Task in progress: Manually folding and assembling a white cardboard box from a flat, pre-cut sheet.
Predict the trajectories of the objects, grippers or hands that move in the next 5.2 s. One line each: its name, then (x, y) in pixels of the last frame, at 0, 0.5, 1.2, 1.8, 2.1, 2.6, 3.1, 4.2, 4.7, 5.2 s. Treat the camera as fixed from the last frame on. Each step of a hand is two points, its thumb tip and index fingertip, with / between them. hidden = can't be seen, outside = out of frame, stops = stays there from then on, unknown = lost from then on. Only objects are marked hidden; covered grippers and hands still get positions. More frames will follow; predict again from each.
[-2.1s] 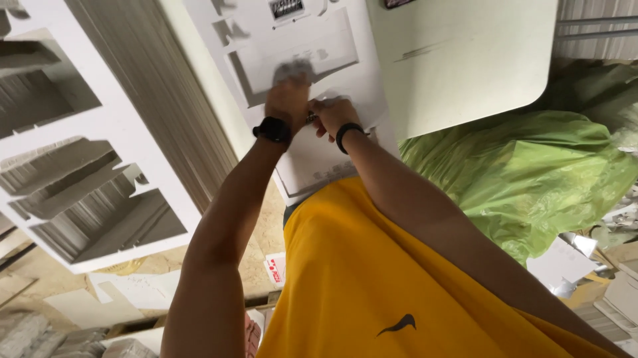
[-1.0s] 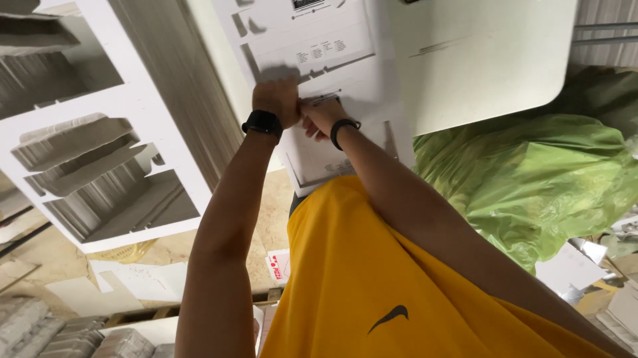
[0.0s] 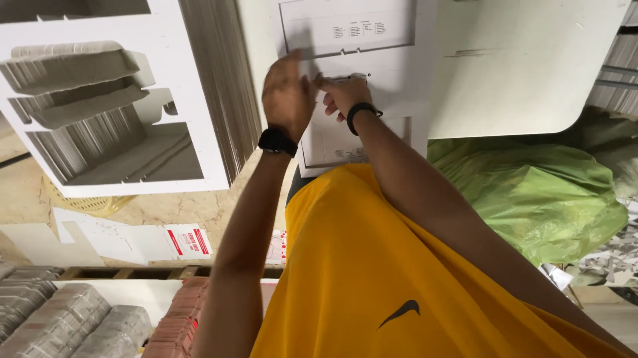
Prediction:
left hand: (300, 74)/(303, 52) (307, 104)/(281, 79) (301, 97)/(284, 81) (310, 93)/(281, 69) (309, 93)/(285, 66) (305, 104)/(299, 91) (298, 112)/(291, 98) (311, 122)/(300, 113) (309, 107)/(294, 103) (308, 113)/(292, 106)
right hand: (314, 77)/(321, 95) (317, 87)/(323, 103) (317, 90)/(323, 107) (307, 87)/(323, 110) (310, 88)/(325, 108) (311, 89)/(322, 103) (311, 106)/(318, 122) (315, 112)/(323, 127) (328, 139)/(340, 144) (338, 131)/(341, 124)

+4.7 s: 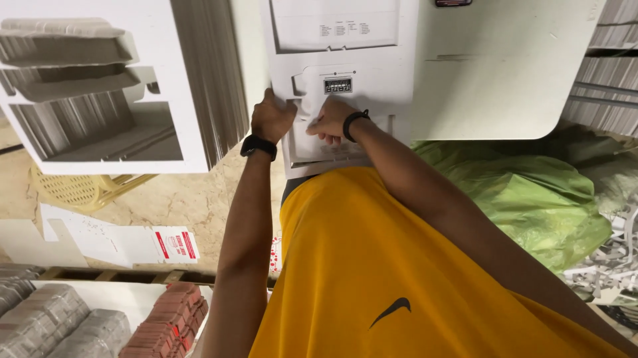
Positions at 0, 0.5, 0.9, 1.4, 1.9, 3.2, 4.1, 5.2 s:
left hand: (293, 102)/(278, 99) (291, 108)/(276, 101) (308, 133)/(283, 127) (315, 158)/(310, 151) (286, 157)/(278, 150) (302, 152)/(272, 131) (382, 86)/(314, 49) (382, 85)/(313, 50)
right hand: (309, 133)/(322, 140) (320, 126)/(323, 121) (397, 121)/(401, 122) (345, 130)/(352, 123) (437, 59)/(450, 38) (401, 70)/(410, 75) (392, 77)/(407, 91) (386, 65)/(386, 79)

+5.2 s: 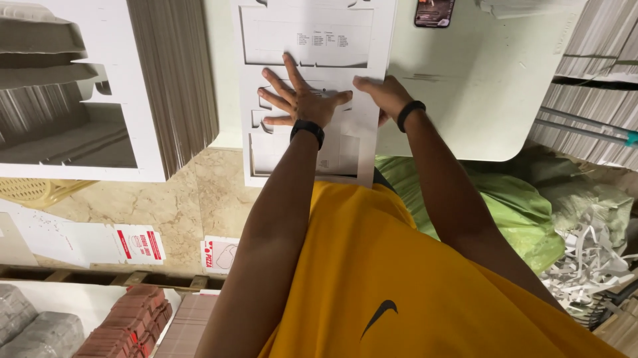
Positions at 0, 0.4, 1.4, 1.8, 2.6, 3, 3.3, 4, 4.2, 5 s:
white die-cut cardboard frame sheets: (313, 72) (316, 72) (307, 71) (307, 68) (297, 61) (311, 64) (309, 63) (298, 68) (305, 68) (304, 70)
left hand: (351, 98)/(282, 57) (330, 102)/(277, 56) (354, 120)/(296, 68) (358, 117)/(297, 69) (352, 111)/(297, 66) (349, 113)/(300, 66) (348, 115)/(300, 65) (348, 110)/(293, 65) (350, 117)/(296, 67) (255, 80)/(251, 56)
right hand: (355, 80)/(356, 93) (336, 102)/(362, 117) (363, 122)/(368, 126) (362, 123)/(369, 123) (337, 138)/(346, 149) (357, 117)/(357, 125) (364, 107)/(356, 125) (348, 108)/(346, 127) (362, 111)/(359, 123) (367, 117)/(365, 119)

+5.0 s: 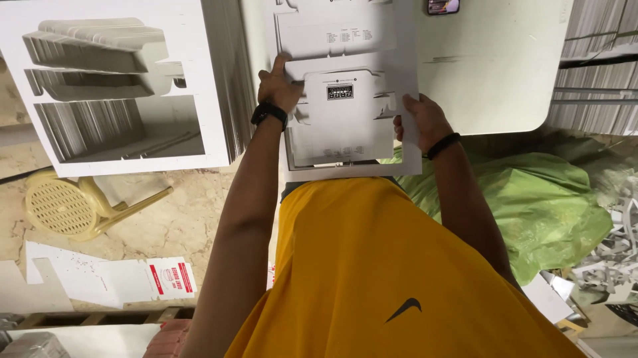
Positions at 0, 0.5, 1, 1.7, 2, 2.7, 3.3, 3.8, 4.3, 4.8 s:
white die-cut cardboard frame sheets: (341, 64) (345, 61) (347, 59) (420, 43) (396, 51) outside outside outside (113, 5) outside
left hand: (296, 81)/(291, 62) (302, 81)/(291, 61) (311, 75)/(296, 52) (395, 63)/outside (407, 101)/(459, 13) (321, 31)/outside (99, 19)/outside (5, 31)/outside (73, 36)/outside (61, 38)/outside
right hand: (404, 96)/(401, 100) (402, 98)/(400, 103) (408, 93)/(418, 100) (436, 60)/(453, 17) (403, 60)/outside (458, 27)/outside outside (163, 23)/outside (163, 31)/outside (177, 27)/outside

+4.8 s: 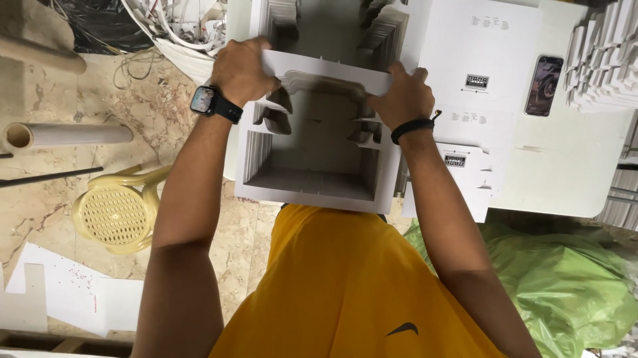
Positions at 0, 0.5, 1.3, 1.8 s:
right hand: (370, 97)/(391, 73) (367, 95)/(392, 76) (365, 91)/(390, 70) (454, 204)/(471, 209)

